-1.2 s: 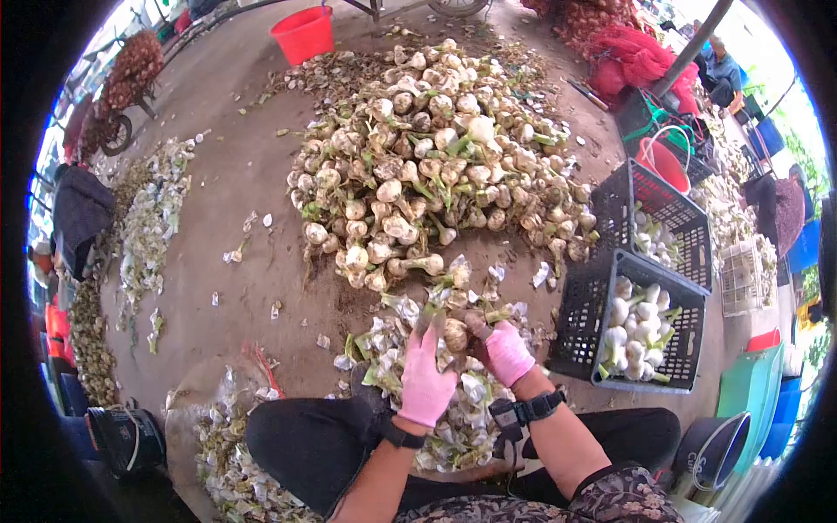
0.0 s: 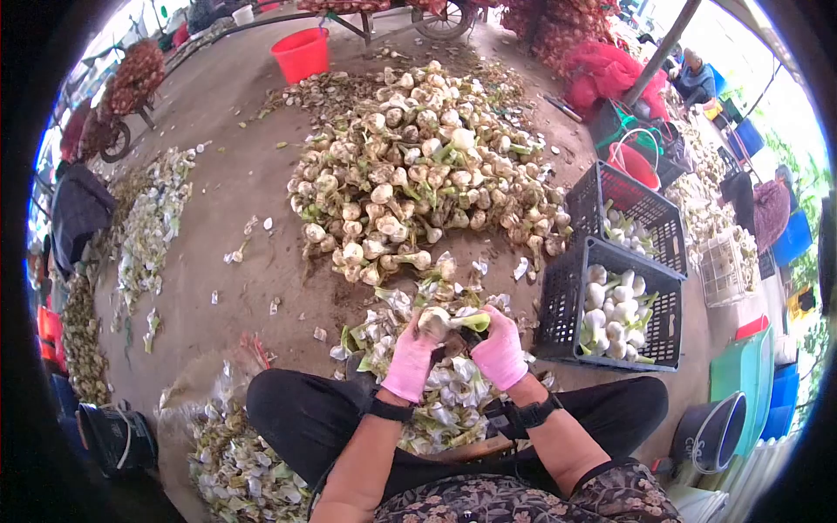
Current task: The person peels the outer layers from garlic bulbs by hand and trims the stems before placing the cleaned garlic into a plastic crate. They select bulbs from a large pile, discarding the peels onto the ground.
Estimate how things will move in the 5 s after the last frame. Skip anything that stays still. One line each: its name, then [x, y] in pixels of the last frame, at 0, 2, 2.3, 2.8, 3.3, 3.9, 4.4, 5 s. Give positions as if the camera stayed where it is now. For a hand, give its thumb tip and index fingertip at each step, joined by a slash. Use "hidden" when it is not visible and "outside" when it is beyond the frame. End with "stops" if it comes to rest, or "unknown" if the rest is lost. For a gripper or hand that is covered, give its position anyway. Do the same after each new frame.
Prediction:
garlic bulb with green stem: [435, 323] [614, 191] hidden hidden hidden hidden hidden hidden
garlic bulb with green stem: [446, 267] [446, 267] [444, 263] [430, 308] [432, 319] [444, 332] [441, 333] [451, 328]
small knife: [467, 336] hidden hidden hidden hidden hidden hidden [484, 325]
left hand: [436, 320]/[438, 310] [445, 344]/[446, 328] [443, 344]/[431, 329] [427, 334]/[419, 303] [431, 341]/[418, 308] [428, 327]/[434, 313] [438, 348]/[435, 318] [450, 349]/[441, 312]
right hand: [477, 338]/[466, 321] [578, 215]/[575, 206] [448, 273]/[444, 259] [441, 312]/[436, 303] [439, 301]/[438, 295] [474, 329]/[466, 305] [464, 319]/[463, 304] [486, 339]/[469, 303]

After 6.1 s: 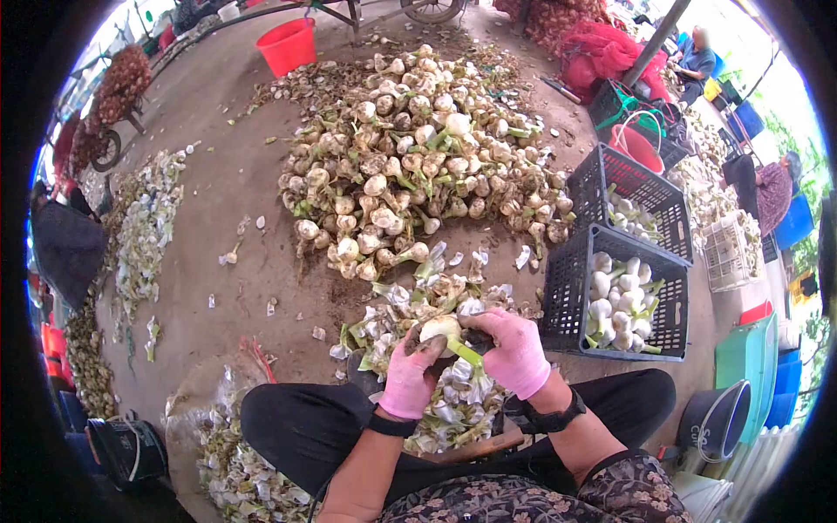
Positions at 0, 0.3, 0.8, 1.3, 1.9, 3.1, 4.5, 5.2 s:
garlic bulb with green stem: [441, 333] [443, 337] [452, 330] [620, 186] hidden hidden hidden hidden
small garlic bulb: hidden hidden hidden hidden [430, 303] [442, 333] [455, 332] [456, 333]
left hand: [439, 342]/[441, 324] [442, 344]/[448, 323] [450, 337]/[444, 323] [447, 342]/[438, 323] [432, 337]/[413, 304] [440, 366]/[432, 315] [447, 353]/[444, 317] [453, 343]/[449, 317]
right hand: [473, 343]/[466, 321] [473, 333]/[472, 319] [478, 343]/[462, 309] [569, 225]/[565, 209] [444, 295]/[440, 290] [453, 321]/[446, 311] [485, 319]/[470, 306] [485, 341]/[473, 313]

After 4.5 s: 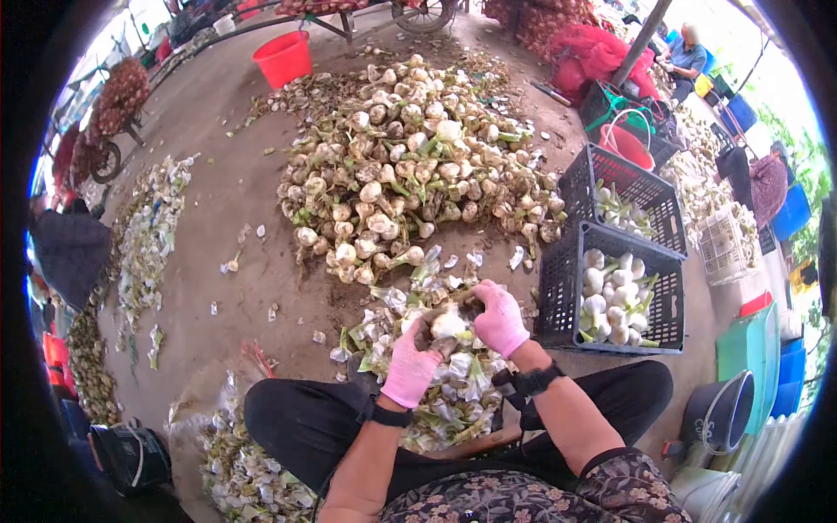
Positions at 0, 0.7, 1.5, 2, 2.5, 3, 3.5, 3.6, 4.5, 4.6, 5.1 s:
small garlic bulb: [449, 327] [449, 327] [450, 346] [453, 340] [612, 188] hidden hidden hidden hidden hidden hidden
garlic bulb with thick green stem: [413, 255] [413, 255] [413, 255] [413, 255] [413, 255] [404, 262] [423, 311] [431, 312] [423, 332] [415, 330] [400, 329]
left hand: [441, 347]/[437, 312] [445, 336]/[441, 312] [436, 338]/[448, 325] [464, 347]/[444, 307] [438, 351]/[426, 315] [435, 348]/[422, 321] [424, 333]/[407, 298] [429, 333]/[416, 297] [409, 325]/[406, 314] [410, 327]/[400, 311] [394, 316]/[388, 304]
right hand: [477, 314]/[462, 302] [476, 333]/[464, 306] [464, 325]/[467, 316] [475, 328]/[471, 309] [597, 210]/[583, 199] [414, 267]/[405, 253] [428, 296]/[425, 290] [434, 291]/[431, 284] [456, 328]/[450, 312] stops

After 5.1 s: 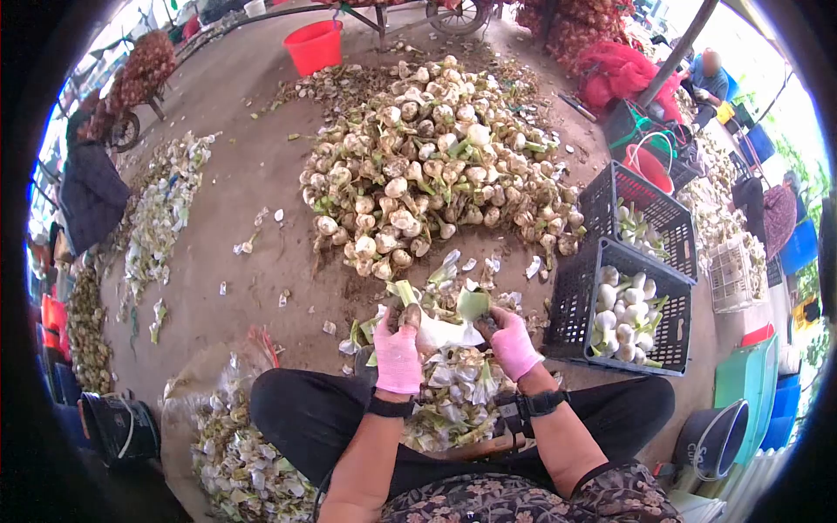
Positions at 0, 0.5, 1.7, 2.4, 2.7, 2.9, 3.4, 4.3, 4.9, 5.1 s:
garlic bulb with green stem: hidden hidden hidden [421, 294] [444, 308] [460, 320] [444, 324] [444, 313] [442, 317] [437, 321]
left hand: [418, 313]/[411, 301] [396, 305]/[391, 296] [442, 331]/[427, 312] [427, 324]/[405, 305] [457, 323]/[436, 290] [467, 339]/[451, 301] [454, 343]/[434, 304] [451, 331]/[427, 295] [439, 320]/[433, 300] [451, 333]/[437, 304]
right hand: [473, 325]/[470, 319] [474, 428]/[454, 424] [468, 229]/[461, 212] [432, 302]/[424, 282] [463, 311]/[460, 284] [461, 309]/[462, 291] [457, 318]/[458, 305] [469, 311]/[463, 300] [480, 328]/[472, 305] [487, 325]/[473, 304]

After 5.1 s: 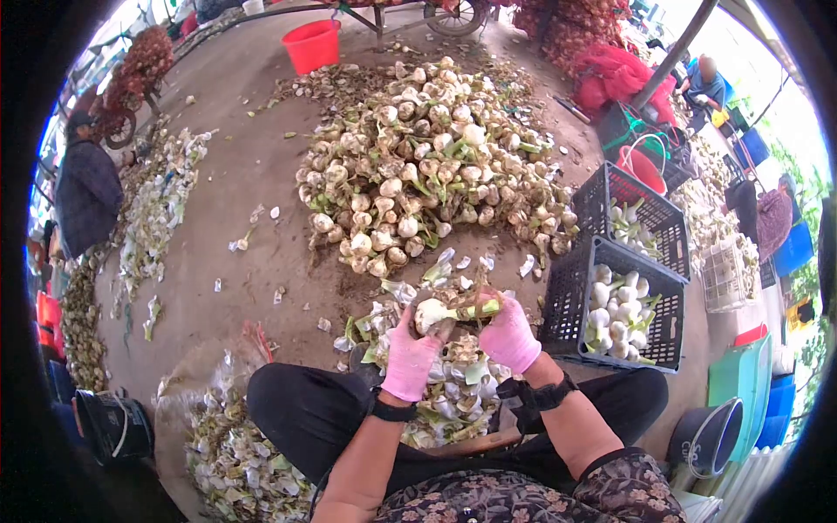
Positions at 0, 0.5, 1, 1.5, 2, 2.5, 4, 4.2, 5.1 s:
garlic bulb with green stem: [433, 315] [448, 321] [454, 324] [446, 324] [462, 345] [460, 337] [627, 193] [627, 193] hidden
small knife: hidden hidden hidden [476, 322] [475, 334] [474, 346] hidden hidden hidden
left hand: [448, 326]/[433, 298] [441, 325]/[443, 300] [444, 326]/[451, 308] [447, 323]/[447, 306] [446, 339]/[463, 325] [474, 346]/[459, 319] [458, 339]/[451, 313] [455, 336]/[448, 312] [437, 327]/[428, 286]
right hand: [483, 319]/[469, 298] [499, 317]/[489, 276] [500, 304]/[488, 290] [481, 326]/[473, 308] [490, 331]/[475, 323] [464, 344]/[460, 305] [594, 220]/[589, 204] [513, 214]/[515, 202] [459, 301]/[452, 291]

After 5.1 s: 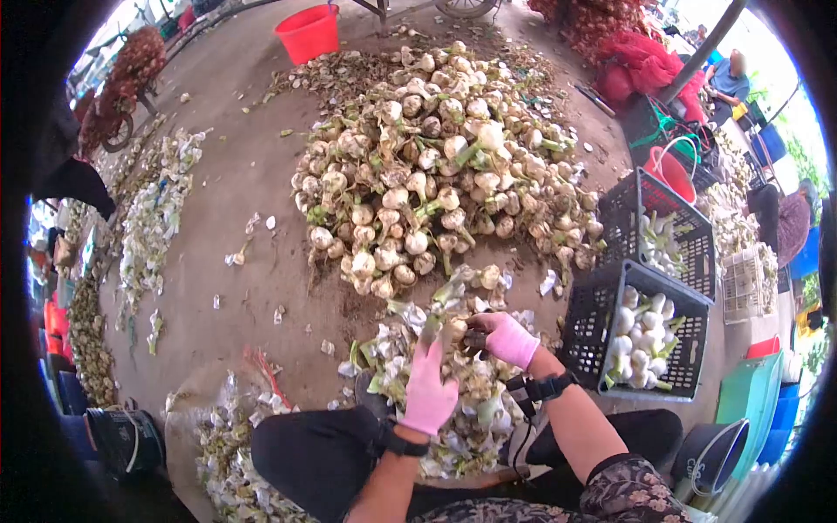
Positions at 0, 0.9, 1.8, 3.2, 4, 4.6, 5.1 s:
garlic bulb with thin stem: [455, 328] [456, 383] [457, 384] [471, 388] [478, 397] [492, 380] [648, 219]
left hand: [447, 379]/[438, 334] [471, 410]/[452, 378] [441, 382]/[454, 372] [470, 405]/[475, 378] [479, 417]/[474, 374] [465, 385]/[467, 370] [481, 405]/[481, 385]
right hand: [473, 341]/[465, 327] [475, 381]/[465, 370] [480, 395]/[476, 379] [503, 396]/[491, 377] [523, 386]/[508, 370] [501, 386]/[496, 356] [499, 283]/[499, 263]

